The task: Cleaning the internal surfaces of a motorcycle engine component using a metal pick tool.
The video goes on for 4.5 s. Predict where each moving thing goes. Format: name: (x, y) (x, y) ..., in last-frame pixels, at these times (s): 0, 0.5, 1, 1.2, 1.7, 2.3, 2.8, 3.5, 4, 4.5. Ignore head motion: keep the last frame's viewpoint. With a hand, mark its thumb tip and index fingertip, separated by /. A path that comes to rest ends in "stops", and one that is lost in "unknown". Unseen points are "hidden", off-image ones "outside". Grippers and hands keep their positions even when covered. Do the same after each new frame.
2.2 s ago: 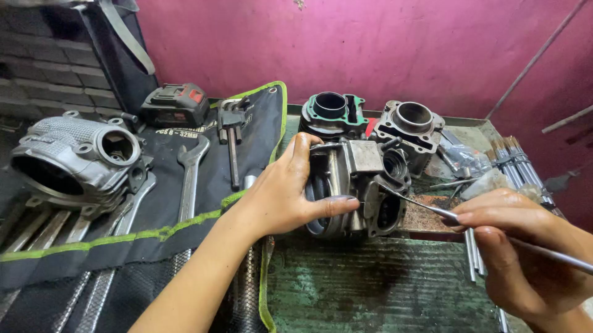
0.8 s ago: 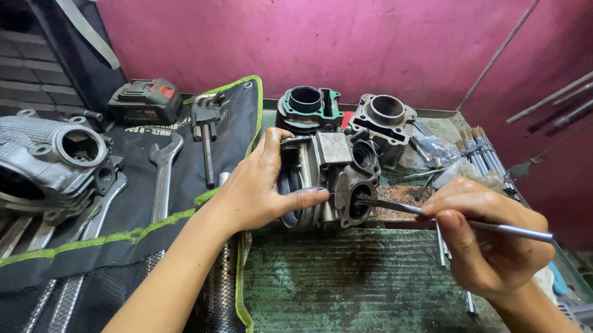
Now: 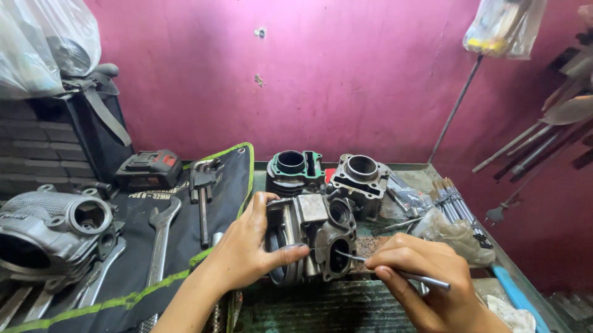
thin silver-handled brush: (391, 269) (399, 267) (390, 268) (404, 266) (402, 265) (397, 273) (413, 286) (403, 265) (413, 260) (424, 240)
left hand: (306, 251)/(277, 204) (305, 253)/(275, 208) (303, 253)/(274, 207) (304, 251)/(274, 207) (305, 251)/(275, 206) (305, 250)/(274, 204) (304, 250)/(273, 208) (301, 246)/(272, 202) (298, 240)/(271, 201) (297, 240)/(271, 202)
right hand: (379, 271)/(369, 266) (389, 266)/(381, 264) (378, 269)/(367, 263) (394, 267)/(386, 264) (390, 264)/(382, 264) (383, 270)/(376, 271) (404, 283)/(390, 284) (393, 260)/(388, 269) (401, 255)/(395, 256) (416, 229)/(407, 236)

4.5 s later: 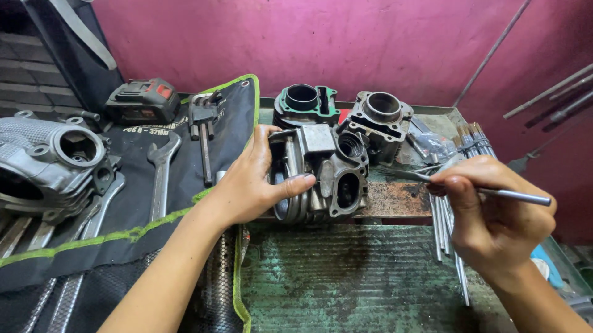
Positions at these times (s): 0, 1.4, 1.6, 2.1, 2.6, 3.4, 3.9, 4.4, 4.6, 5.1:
thin silver-handled brush: (461, 186) (467, 183) (452, 182) (455, 182) (462, 175) (473, 172) (462, 181) (448, 187) (437, 190) (407, 171)
right hand: (455, 174)/(440, 182) (463, 177)/(451, 176) (447, 176)/(433, 176) (452, 179)/(438, 175) (453, 168)/(444, 171) (468, 161)/(455, 164) (458, 176)/(444, 172) (444, 192)/(428, 179) (428, 187)/(416, 181) (400, 170)/(392, 158)

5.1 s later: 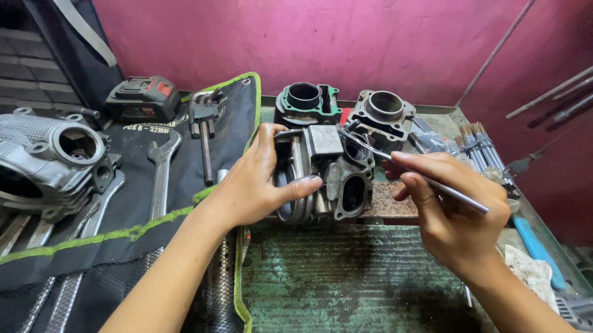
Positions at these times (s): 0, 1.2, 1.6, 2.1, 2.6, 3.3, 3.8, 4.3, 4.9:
thin silver-handled brush: (413, 171) (420, 191) (446, 208) (406, 210) (382, 215) (380, 218) (375, 206) (395, 197) (390, 225)
right hand: (406, 170)/(398, 158) (410, 194)/(395, 183) (440, 210)/(437, 196) (393, 207)/(392, 199) (365, 208)/(357, 197) (370, 215)/(355, 203) (361, 204)/(350, 185) (380, 197)/(366, 181) (373, 219)/(365, 208)

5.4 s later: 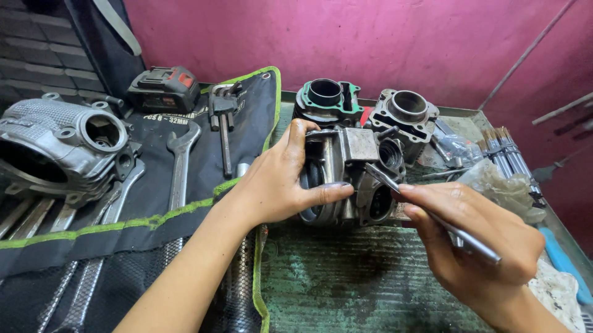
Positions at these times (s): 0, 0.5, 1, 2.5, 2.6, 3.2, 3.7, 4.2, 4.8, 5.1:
thin silver-handled brush: (431, 215) (417, 223) (421, 224) (404, 218) (410, 219) (402, 218) (434, 220) (421, 217) (428, 219) (431, 213)
right hand: (407, 205)/(402, 191) (399, 209)/(395, 202) (399, 209)/(395, 199) (385, 215)/(377, 194) (393, 215)/(382, 197) (384, 212)/(376, 193) (413, 212)/(403, 202) (395, 208)/(392, 192) (399, 211)/(397, 196) (403, 204)/(401, 193)

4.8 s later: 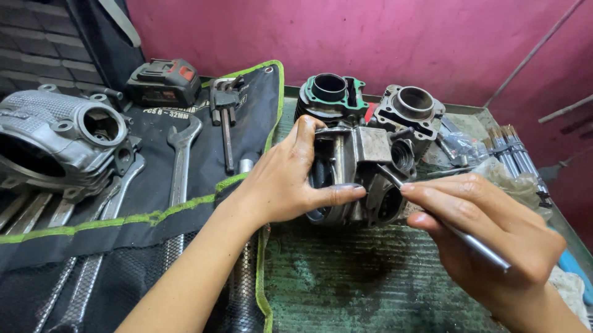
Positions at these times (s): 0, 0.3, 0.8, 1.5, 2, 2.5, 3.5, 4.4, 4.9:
thin silver-handled brush: (442, 218) (445, 212) (487, 213) (490, 229) (477, 252) (441, 228) (430, 238) (448, 248) (435, 246)
left hand: (360, 194)/(319, 133) (362, 194)/(319, 131) (362, 195)/(321, 138) (351, 167)/(326, 135) (351, 166)/(324, 137) (349, 160)/(322, 135) (348, 161)/(323, 135) (340, 151)/(322, 128) (341, 153)/(323, 133)
right hand: (412, 210)/(409, 194) (416, 202)/(413, 190) (464, 198)/(442, 195) (492, 235)/(473, 213) (454, 246)/(440, 226) (419, 222)/(405, 203) (417, 231)/(396, 216) (433, 251)/(405, 231) (416, 243)/(399, 224)

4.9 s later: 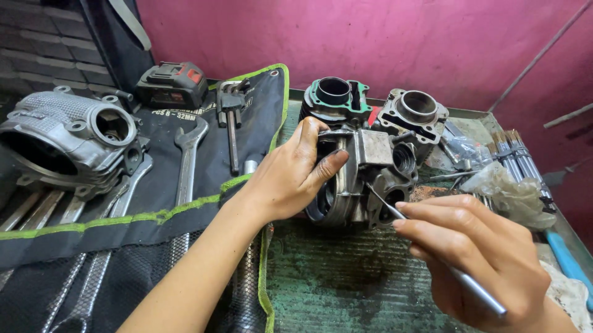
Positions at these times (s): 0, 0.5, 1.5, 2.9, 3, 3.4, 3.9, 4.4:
thin silver-handled brush: (434, 247) (483, 228) (451, 248) (484, 246) (479, 249) (473, 249) (487, 256) (500, 217)
right hand: (415, 244)/(398, 226) (505, 248)/(466, 228) (441, 250)/(416, 226) (472, 245)/(451, 221) (465, 245)/(445, 224) (459, 247)/(438, 226) (471, 254)/(447, 234) (498, 213)/(474, 203)

